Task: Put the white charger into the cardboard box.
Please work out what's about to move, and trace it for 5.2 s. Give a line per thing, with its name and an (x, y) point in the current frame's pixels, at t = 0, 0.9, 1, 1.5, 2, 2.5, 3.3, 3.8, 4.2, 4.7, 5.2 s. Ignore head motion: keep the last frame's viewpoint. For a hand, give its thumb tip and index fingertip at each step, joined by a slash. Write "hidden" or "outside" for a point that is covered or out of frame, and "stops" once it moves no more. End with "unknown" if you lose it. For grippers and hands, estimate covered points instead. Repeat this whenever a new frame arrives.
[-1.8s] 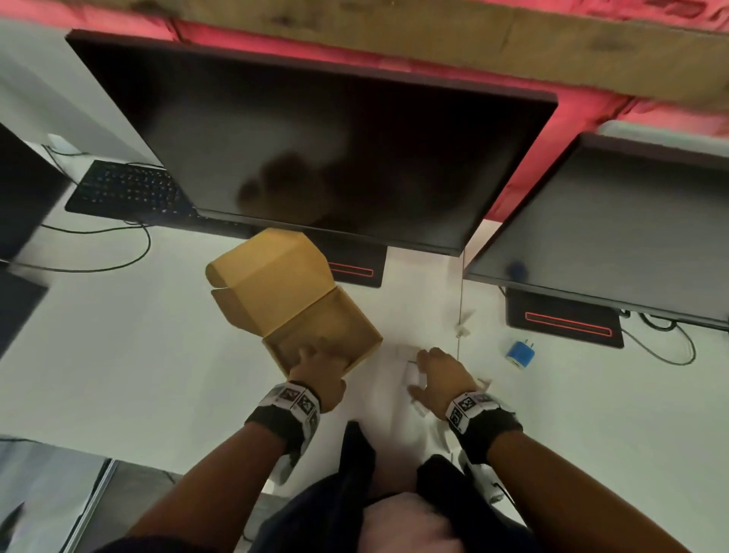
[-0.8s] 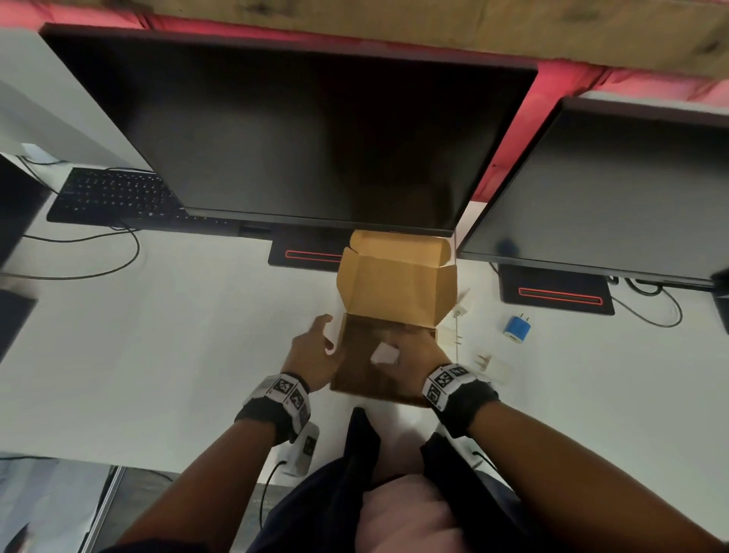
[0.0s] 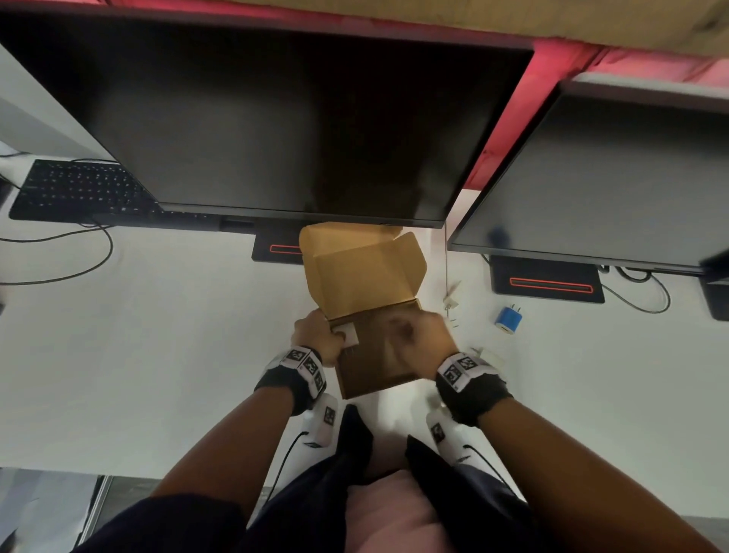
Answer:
white charger: (452, 295) (419, 309) (414, 311) (356, 326) stops
white charger: (491, 358) (491, 358) (491, 358) (491, 358) (491, 358) (491, 358) (382, 319) (373, 315) stops
white charger: (438, 328) (438, 328) (438, 328) (438, 328) (438, 328) (438, 328) (438, 328) (438, 328) (438, 326) (398, 300) (389, 307)
left hand: (340, 334)/(338, 332) (332, 331)/(335, 319) (331, 331)/(336, 320) (333, 331)/(334, 322) (354, 320)/(331, 317) stops
right hand: (394, 331)/(384, 323) (437, 311)/(445, 289) (411, 324)/(412, 300) (366, 332)/(370, 334) (410, 315)/(400, 311) (490, 367)/(474, 348) (377, 328)/(379, 311) (379, 334)/(377, 327) (451, 336)/(432, 310) (402, 308)/(408, 305) (395, 324)/(394, 324)

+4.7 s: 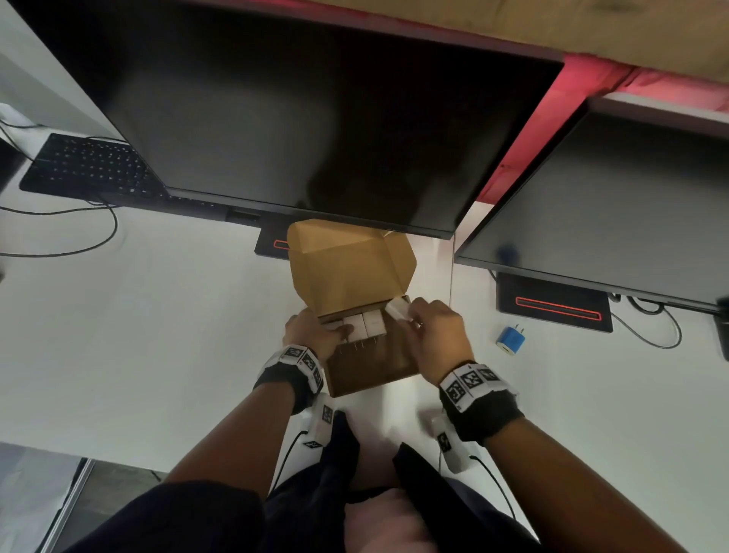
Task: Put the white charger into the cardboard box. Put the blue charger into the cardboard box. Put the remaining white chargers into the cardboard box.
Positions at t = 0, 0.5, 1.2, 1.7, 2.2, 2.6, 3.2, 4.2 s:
blue charger: (510, 339) (510, 339) (462, 326) (425, 316) (363, 363) (350, 369) stops
small white charger: (463, 387) (463, 387) (463, 387) (463, 387) (463, 387) (463, 387) (463, 387) (464, 345)
left hand: (351, 323)/(331, 320) (353, 323)/(330, 319) (332, 338)/(332, 339) (332, 338)/(335, 336) (334, 337)/(332, 334) stops
right hand: (402, 318)/(409, 315) (394, 333)/(393, 333) (512, 367)/(496, 339) (428, 330)/(421, 303) (356, 380)/(365, 354) (345, 377)/(350, 364) (349, 364)/(350, 352) (452, 341)/(458, 338)

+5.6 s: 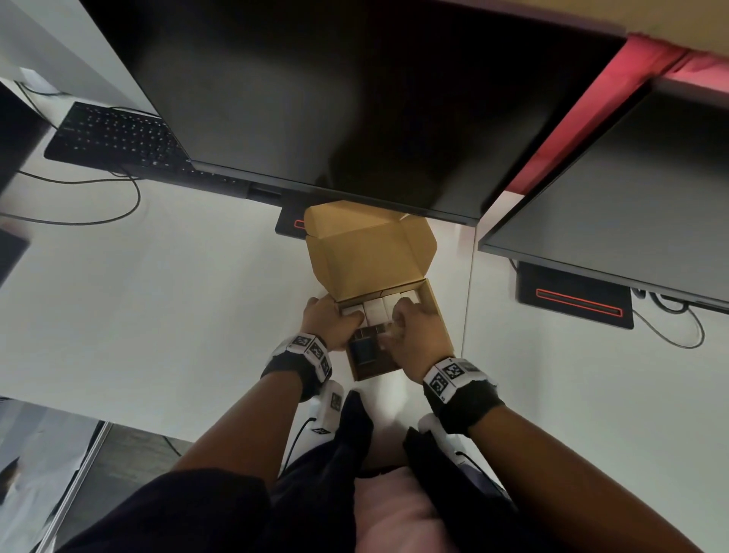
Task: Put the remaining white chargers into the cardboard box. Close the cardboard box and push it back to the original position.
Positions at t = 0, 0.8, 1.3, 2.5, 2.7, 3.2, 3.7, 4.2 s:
brown cardboard box: (380, 293) (379, 294) (379, 294) (380, 294) (379, 295) (378, 297) (377, 330) (396, 371)
white charger: (353, 315) (351, 314) (353, 315) (356, 318) (357, 320) (350, 339) stops
white charger: hidden (460, 391) (424, 335) (406, 337) (406, 338) (403, 378) stops
left hand: (357, 312)/(352, 312) (359, 318)/(351, 317) (360, 315)/(354, 314) (359, 317)/(354, 316) (362, 313)/(352, 307) (321, 253)/(325, 265) (307, 285)/(323, 291) (290, 332)/(326, 331)
right hand: (385, 335)/(395, 322) (446, 402)/(467, 376) (413, 348)/(424, 323) (417, 346)/(418, 347) (420, 343)/(418, 344) (425, 265)/(415, 256) (449, 263)/(423, 298) (490, 299)/(451, 325)

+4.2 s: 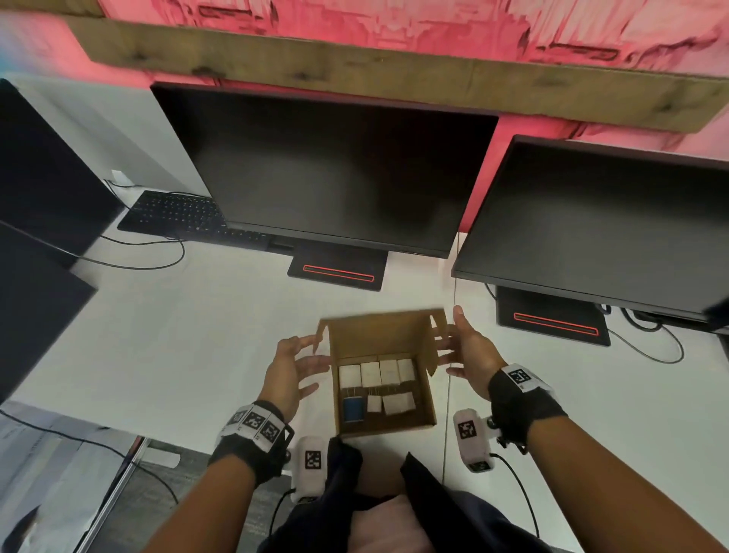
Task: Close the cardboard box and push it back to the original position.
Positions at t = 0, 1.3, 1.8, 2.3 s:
brown cardboard box: (383, 374) (416, 378) (419, 372) (430, 351)
left hand: (295, 340)/(324, 342) (383, 368)/(376, 393) (387, 366)/(376, 373) (399, 353)/(393, 357)
right hand: (456, 307)/(430, 335) (461, 415)/(457, 418) (456, 407)/(458, 404) (468, 384)/(469, 378)

